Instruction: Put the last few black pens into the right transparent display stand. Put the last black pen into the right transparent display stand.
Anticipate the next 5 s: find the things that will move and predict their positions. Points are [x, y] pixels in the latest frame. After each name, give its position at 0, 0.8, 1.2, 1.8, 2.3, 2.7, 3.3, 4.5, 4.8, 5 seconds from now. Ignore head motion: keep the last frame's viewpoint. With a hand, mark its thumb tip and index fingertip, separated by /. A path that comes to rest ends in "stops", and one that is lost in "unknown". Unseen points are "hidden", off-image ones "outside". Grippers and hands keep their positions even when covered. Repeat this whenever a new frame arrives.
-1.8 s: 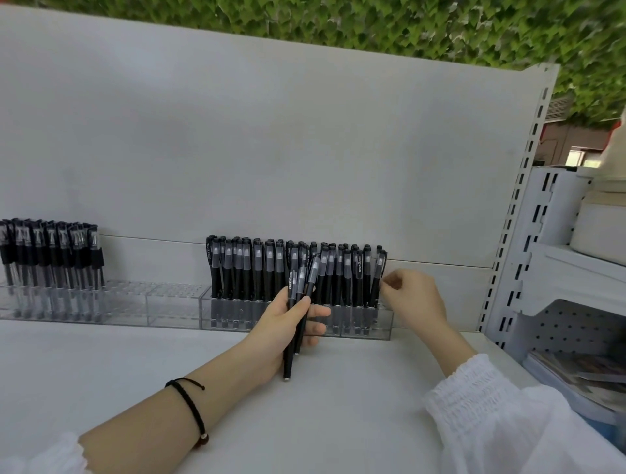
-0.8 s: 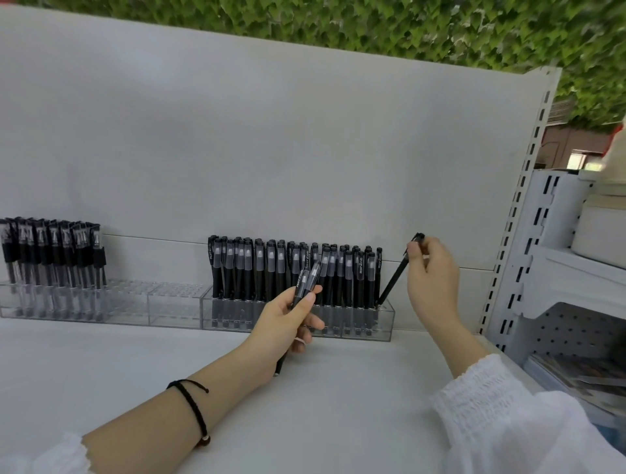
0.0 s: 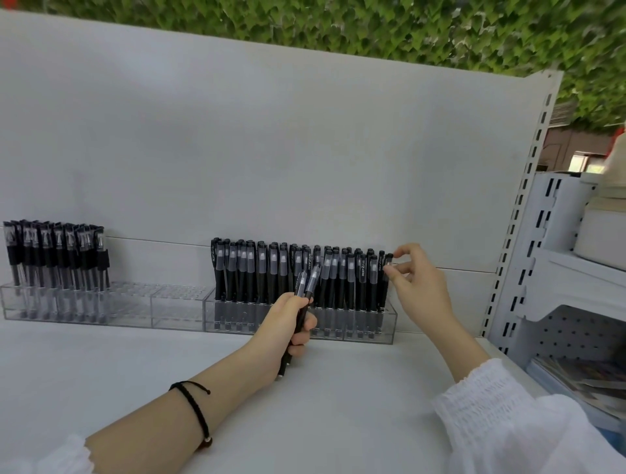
black gel pen: [303, 309] [373, 277] [402, 270] [386, 293] hidden hidden hidden hidden hidden hidden
black gel pen: [294, 322] [308, 313] [303, 315] [305, 317] [334, 305] [402, 247] [402, 265] [397, 254] [392, 260] [403, 248]
left hand: [306, 300]/[309, 304] [321, 298]/[334, 295] [313, 296]/[324, 306] [308, 306]/[320, 309] [331, 305]/[347, 314] [331, 326]/[335, 338] [324, 323]/[324, 329] stops
right hand: [387, 263]/[392, 257] [391, 243]/[385, 248] [416, 240]/[411, 243] [384, 264]/[390, 272] [349, 274]/[349, 282] [422, 229]/[422, 229] [415, 247]/[412, 246] [406, 236]/[403, 237] [400, 242]/[397, 242] [412, 230]/[409, 228]

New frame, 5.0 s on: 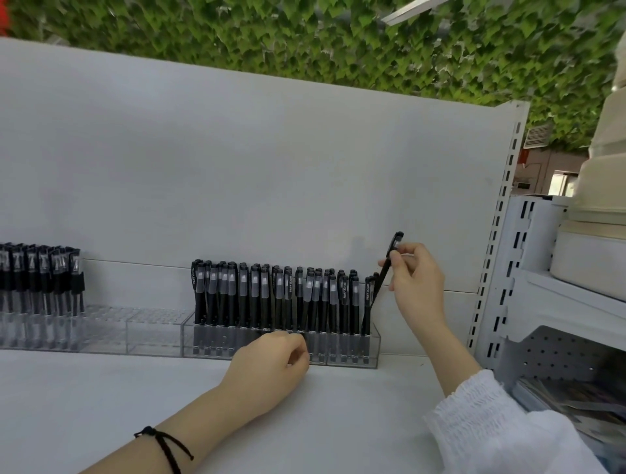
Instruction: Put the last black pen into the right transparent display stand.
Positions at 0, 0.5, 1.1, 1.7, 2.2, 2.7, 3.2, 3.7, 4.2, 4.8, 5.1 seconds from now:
black gel pen: [384, 270] [395, 242] [389, 239] [392, 289] [378, 296] [391, 295] [391, 295] [390, 296] [390, 296] [389, 295] [387, 292]
left hand: [306, 346]/[306, 353] [358, 281]/[347, 251] [354, 283]/[355, 262] [331, 315]/[330, 318] [301, 320]/[305, 276] [348, 296]/[342, 271] [357, 276]/[375, 264] [358, 275]/[373, 265] [343, 274]/[353, 266] [351, 270]/[354, 264] [324, 269]/[324, 266]
right hand: [393, 252]/[390, 249] [416, 226]/[414, 224] [404, 218]/[402, 217] [384, 261]/[384, 252] [366, 273]/[366, 272] [380, 274]/[378, 277] [380, 275]/[377, 277] [379, 275]/[377, 277] [379, 274]/[377, 276] [379, 274]/[376, 276] [376, 269]/[373, 272]

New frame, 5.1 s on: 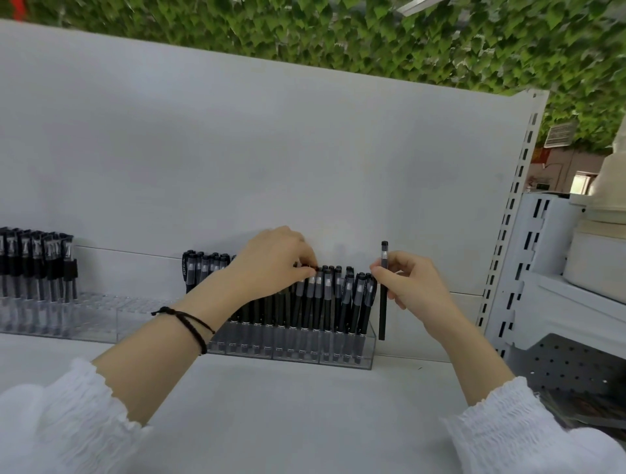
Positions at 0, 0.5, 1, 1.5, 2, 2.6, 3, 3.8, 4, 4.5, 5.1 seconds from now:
black gel pen: [383, 290] [341, 270] [344, 242] [320, 274] [313, 277] [319, 277] [327, 258] [356, 226] [359, 222] [347, 227] [355, 224]
left hand: [318, 264]/[319, 261] [310, 273]/[313, 270] [309, 276]/[300, 276] [309, 278]/[300, 277] [309, 277]/[301, 277] [310, 277]/[299, 277] [307, 276]/[308, 259] [340, 280]/[324, 275] [329, 275]/[320, 270] [320, 278]/[318, 271] [322, 275]/[322, 261]
right hand: [373, 266]/[370, 269] [329, 241]/[329, 254] [345, 211]/[339, 225] [318, 245]/[326, 222] [310, 248]/[323, 234] [318, 247]/[326, 233] [328, 230]/[338, 215] [371, 196]/[382, 182] [374, 194]/[386, 179] [360, 200]/[371, 186] [371, 196]/[383, 183]

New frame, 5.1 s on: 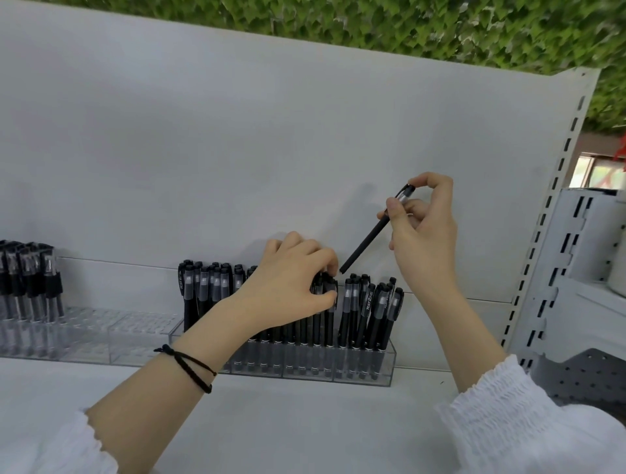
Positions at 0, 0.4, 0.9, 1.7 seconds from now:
black gel pen: [376, 231] [343, 277] [350, 292] hidden
left hand: [337, 287]/[337, 271] [340, 287]/[336, 270] [339, 287]/[336, 269] [320, 276]/[317, 265]
right hand: [393, 199]/[409, 184] [337, 247]/[352, 233] [338, 259]/[357, 249] [367, 244]/[363, 254]

